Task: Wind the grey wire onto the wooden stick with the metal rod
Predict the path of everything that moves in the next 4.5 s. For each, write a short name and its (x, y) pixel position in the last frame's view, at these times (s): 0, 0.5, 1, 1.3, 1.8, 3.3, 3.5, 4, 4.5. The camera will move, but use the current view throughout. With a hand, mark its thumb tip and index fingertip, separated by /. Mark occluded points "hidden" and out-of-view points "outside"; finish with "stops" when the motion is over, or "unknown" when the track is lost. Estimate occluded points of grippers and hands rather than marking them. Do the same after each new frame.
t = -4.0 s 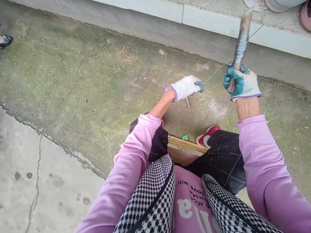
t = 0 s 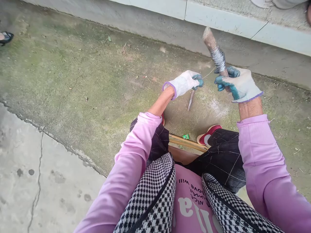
wooden stick wound with grey wire: (218, 58) (208, 93) (211, 76) (214, 62) (201, 99) (226, 66) (214, 80) (225, 66) (221, 70)
thin short rod with wire: (191, 99) (188, 101) (185, 98) (186, 102) (186, 106) (186, 105) (186, 103) (185, 103) (191, 104)
left hand: (201, 86)/(200, 87) (192, 87)/(194, 90) (199, 89)/(199, 90) (201, 93)/(199, 95) (193, 87)/(193, 89) (200, 93)/(204, 89) (200, 89)/(200, 89) (198, 85)/(208, 83) (200, 86)/(208, 83)
right hand: (213, 82)/(217, 76) (218, 97)/(217, 97) unknown

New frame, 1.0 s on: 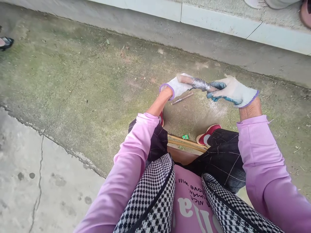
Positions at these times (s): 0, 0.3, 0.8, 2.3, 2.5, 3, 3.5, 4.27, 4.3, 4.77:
wooden stick wound with grey wire: (208, 76) (210, 63) (199, 99) (223, 66) (212, 80) (222, 66) (217, 70) (216, 67) (216, 63) (207, 76)
thin short rod with wire: (183, 98) (184, 102) (185, 106) (184, 105) (184, 104) (183, 103) (189, 104) stops
left hand: (197, 89)/(197, 90) (199, 94)/(197, 95) (190, 87)/(190, 89) (198, 93)/(201, 89) (197, 89)/(197, 89) (195, 86)/(205, 83) (197, 86)/(205, 84) (200, 86)/(202, 85) (201, 87)/(203, 85) (197, 84)/(198, 84)

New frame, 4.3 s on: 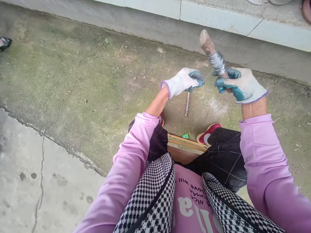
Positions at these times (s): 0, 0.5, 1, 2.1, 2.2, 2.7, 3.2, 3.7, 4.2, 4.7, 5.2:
wooden stick wound with grey wire: (216, 61) (207, 74) (208, 83) (206, 87) (208, 73) (238, 41) (204, 98) (207, 57) (204, 83) (207, 73) (205, 77)
thin short rod with wire: (188, 103) (188, 103) (188, 103) (185, 99) (185, 98) (185, 105) (186, 109) (186, 110) (186, 108) stops
left hand: (201, 86)/(202, 84) (196, 83)/(197, 83) (196, 83)/(198, 84) (194, 87)/(197, 89) (195, 88)/(199, 89) (200, 91)/(202, 93) (197, 85)/(195, 87) (205, 85)/(202, 86) (201, 81)/(196, 84) (201, 83)/(202, 84) (201, 87)/(203, 88)
right hand: (211, 86)/(215, 79) (216, 86)/(216, 85) (212, 98)/(215, 92) (212, 100)/(214, 95) (209, 93)/(214, 88) (218, 66)/(224, 60) (216, 104)/(215, 103) (201, 82)/(210, 75) (215, 94)/(216, 91) (208, 93)/(214, 86) (212, 89)/(216, 86)

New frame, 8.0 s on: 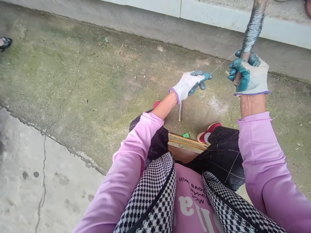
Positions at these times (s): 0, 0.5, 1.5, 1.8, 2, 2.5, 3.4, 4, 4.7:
wooden stick wound with grey wire: (253, 32) (254, 31) (254, 32) (252, 31) (257, 30) (255, 31) (257, 30) (257, 30) (249, 37)
left hand: (209, 73)/(210, 78) (211, 79)/(208, 82) (203, 82)/(208, 82) (204, 83)/(207, 84) (211, 83)/(208, 79) (200, 83)/(203, 82) (202, 75)/(201, 78) (198, 74)/(202, 77) (207, 71)/(209, 72)
right hand: (225, 63)/(239, 52) (226, 63)/(236, 56) (227, 64)/(237, 56) (228, 66)/(236, 56) (229, 63)/(238, 55) (226, 60)/(237, 54) (229, 63)/(238, 55) (226, 58)/(234, 49) (227, 61)/(228, 57)

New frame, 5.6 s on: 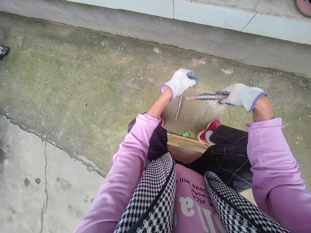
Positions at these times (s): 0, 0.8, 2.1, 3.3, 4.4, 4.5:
wooden stick wound with grey wire: (207, 96) (217, 76) (210, 62) (204, 80) stops
left hand: (192, 83)/(194, 85) (202, 78)/(200, 77) (204, 79)/(201, 78) (202, 86)/(199, 90) (192, 87)/(191, 89) (195, 89)/(192, 91)
right hand: (218, 104)/(219, 101) (221, 94)/(225, 89) (209, 82)/(216, 79) (206, 94)/(210, 90) unknown

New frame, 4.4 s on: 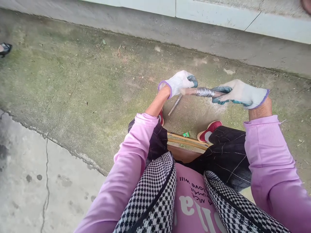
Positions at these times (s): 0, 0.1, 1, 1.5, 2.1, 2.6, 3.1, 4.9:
wooden stick wound with grey wire: (206, 83) (206, 83) (205, 92) (202, 79) (202, 86) hidden hidden (203, 78)
thin short rod with wire: (175, 105) (175, 105) (171, 103) (167, 105) (167, 103) (167, 102) (170, 97) hidden
left hand: (194, 87)/(193, 89) (196, 89)/(193, 91) (190, 88)/(189, 92) (199, 87)/(195, 89) (193, 90)/(190, 92) (193, 88)/(196, 90) (201, 87)/(200, 86) (197, 88)/(197, 90)

